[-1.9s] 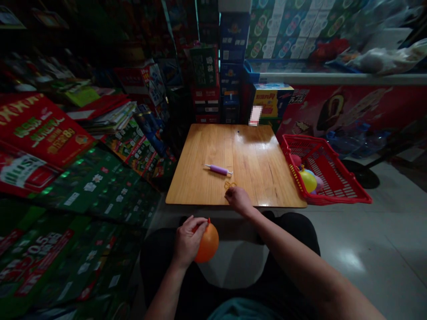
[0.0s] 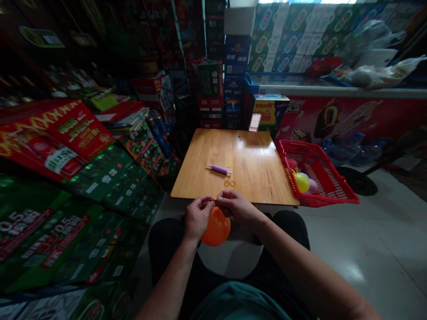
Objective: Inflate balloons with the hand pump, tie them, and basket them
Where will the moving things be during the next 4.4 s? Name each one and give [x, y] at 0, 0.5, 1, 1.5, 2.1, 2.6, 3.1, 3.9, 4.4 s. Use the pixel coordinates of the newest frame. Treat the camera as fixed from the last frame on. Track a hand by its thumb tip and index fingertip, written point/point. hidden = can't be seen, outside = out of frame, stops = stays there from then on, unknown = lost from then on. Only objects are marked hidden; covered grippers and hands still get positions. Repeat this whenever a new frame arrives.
left hand: [215, 202]/[212, 198] [211, 205]/[211, 202] [215, 206]/[215, 201] [206, 204]/[205, 201] [214, 207]/[213, 199] [215, 208]/[215, 204] [212, 204]/[211, 201] [216, 210]/[216, 205] [221, 213]/[219, 212]
right hand: [217, 200]/[220, 202] [216, 203]/[219, 204] [210, 206]/[210, 208] [219, 205]/[222, 207] [216, 203]/[219, 204] [215, 205]/[217, 207] [217, 204]/[220, 206] [220, 209]/[222, 210] [219, 212]/[220, 213]

